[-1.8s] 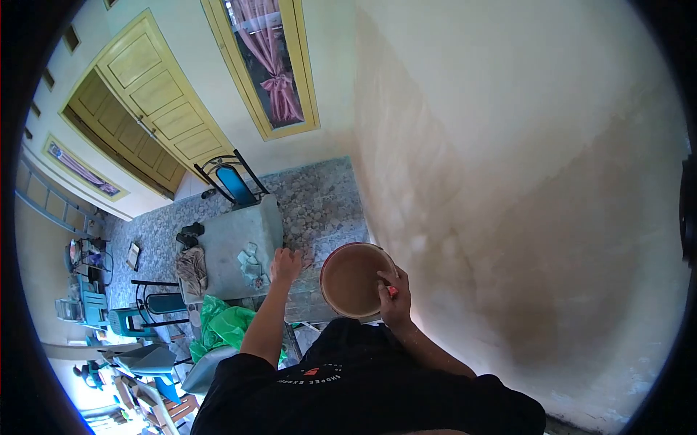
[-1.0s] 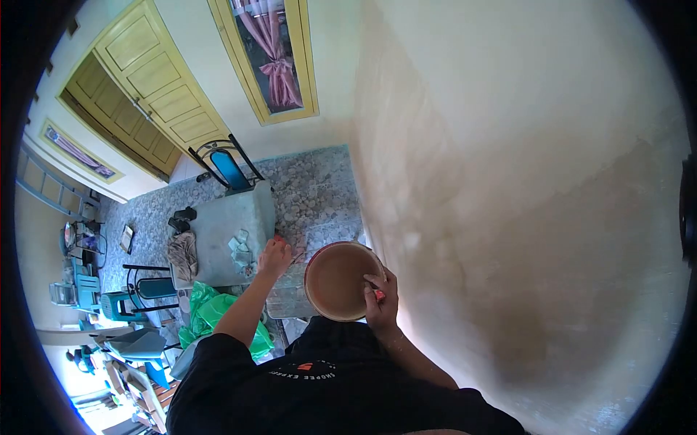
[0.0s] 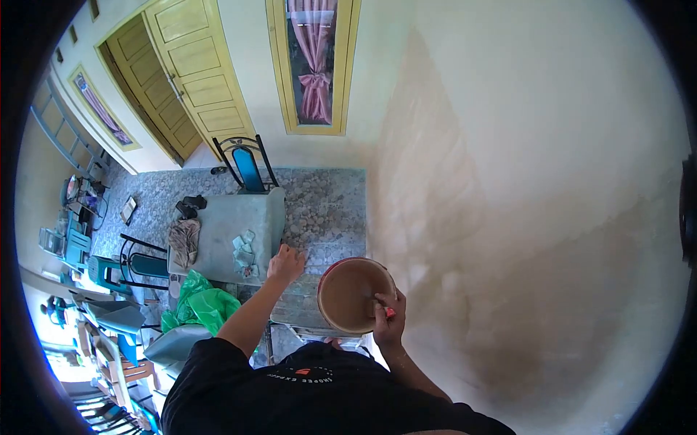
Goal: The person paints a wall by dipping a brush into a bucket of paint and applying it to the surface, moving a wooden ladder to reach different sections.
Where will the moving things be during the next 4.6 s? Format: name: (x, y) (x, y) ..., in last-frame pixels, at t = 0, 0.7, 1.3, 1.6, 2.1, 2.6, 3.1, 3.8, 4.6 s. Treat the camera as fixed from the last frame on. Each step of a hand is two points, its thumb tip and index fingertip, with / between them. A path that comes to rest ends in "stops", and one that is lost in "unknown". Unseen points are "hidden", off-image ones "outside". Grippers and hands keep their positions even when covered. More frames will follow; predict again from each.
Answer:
white paint bucket with red rim: (355, 295) (356, 294) (359, 291) (360, 291) (361, 294) (361, 293) (364, 301) (380, 353) (376, 392)
paintbrush with red-tipped handle: (380, 308) (383, 305) (386, 299) (386, 297) (384, 302) (389, 305) (395, 307) (399, 368) (381, 405)
right hand: (380, 306)/(379, 296) (379, 301)/(378, 291) (380, 298)/(380, 282) (380, 297)/(379, 282) (383, 298)/(383, 286) (396, 298)/(399, 291) (391, 302)/(390, 304) (401, 365)/(400, 363) (385, 405)/(383, 406)

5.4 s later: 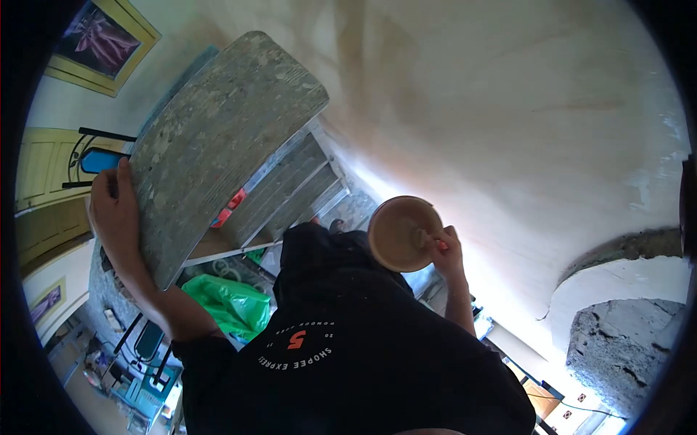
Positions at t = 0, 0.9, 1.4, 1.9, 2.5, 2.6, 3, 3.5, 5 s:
white paint bucket with red rim: (405, 234) (366, 230) (388, 237) (389, 236) (403, 244) (402, 239) (383, 217) (385, 211) (375, 207)
paintbrush with red-tipped handle: (428, 240) (379, 225) (400, 232) (402, 230) (422, 240) (425, 238) (446, 222) (551, 219) (496, 196)
left hand: (120, 160)/(118, 176) (105, 162)/(99, 179) (103, 303)/(97, 274) (360, 231)/(344, 229) (385, 237)/(377, 234) (382, 230)/(373, 227) (370, 206)/(358, 202) (372, 193)/(366, 186) (365, 190)/(359, 186)
right hand: (425, 240)/(429, 237) (379, 227)/(388, 227) (399, 235)/(398, 231) (403, 230)/(401, 227) (422, 241)/(421, 234) (425, 241)/(422, 236) (461, 221)/(454, 218) (574, 254)/(573, 230) (486, 195)/(499, 209)

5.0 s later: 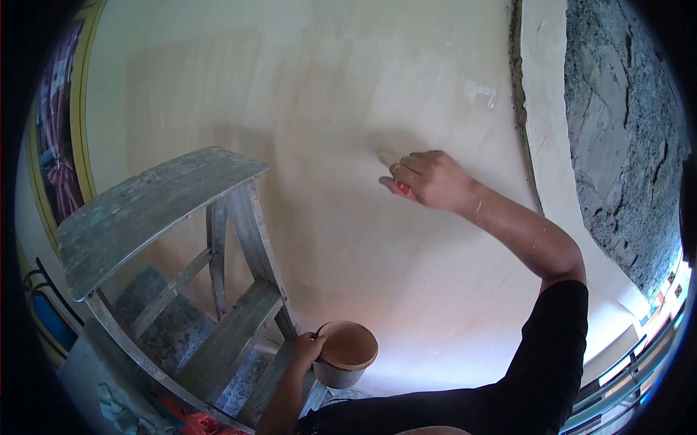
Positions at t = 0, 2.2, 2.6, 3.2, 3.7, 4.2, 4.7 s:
white paint bucket with red rim: (344, 352) (330, 372) (326, 392) (381, 405) (399, 404) (416, 389) (423, 380)
paintbrush with red-tipped handle: (395, 172) hidden (390, 361) (429, 384) (440, 389) (453, 381) (441, 379)
left hand: (325, 337)/(318, 340) (307, 364)/(303, 366) (308, 387)/(304, 389) (367, 406)/(357, 407) (387, 404)/(377, 404) (404, 384)/(396, 384) (407, 373)/(400, 371)
right hand: (390, 179)/(407, 179) (392, 261)/(396, 257) (395, 359)/(396, 359) (435, 379)/(432, 381) (443, 388)/(439, 387) (455, 378)/(451, 379) (443, 374)/(440, 369)

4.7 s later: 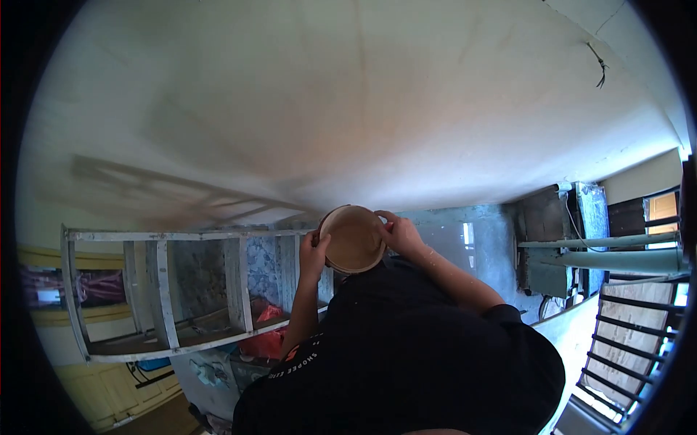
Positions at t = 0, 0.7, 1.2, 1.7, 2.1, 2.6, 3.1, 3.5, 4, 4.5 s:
white paint bucket with red rim: (353, 239) (329, 242) (350, 237) (362, 232) (353, 242) (336, 250) (292, 252) (291, 253) hidden hidden
paintbrush with red-tipped handle: (378, 232) (353, 247) (374, 242) (387, 232) (376, 234) (355, 242) (310, 251) (310, 251) hidden hidden
paint-stained wooden stepladder: (191, 291) (191, 291) (191, 291) (191, 291) (191, 291) (191, 291) (177, 271) (176, 266) (171, 268) (169, 270)
left hand: (326, 235)/(324, 231) (307, 231)/(305, 227) (328, 226)/(325, 220) (340, 226)/(333, 221) (279, 260)/(284, 261) (110, 362)/(109, 324) (89, 347)/(73, 322) (81, 341)/(68, 319) (87, 354)/(67, 324) (80, 351)/(61, 322)
right hand: (375, 226)/(377, 215) (350, 241)/(359, 233) (373, 236)/(377, 233) (384, 228)/(386, 222) (370, 228)/(369, 225) (350, 235)/(350, 231) (306, 244)/(309, 239) (306, 245)/(309, 239) (321, 243)/(324, 238) (321, 245)/(324, 240)

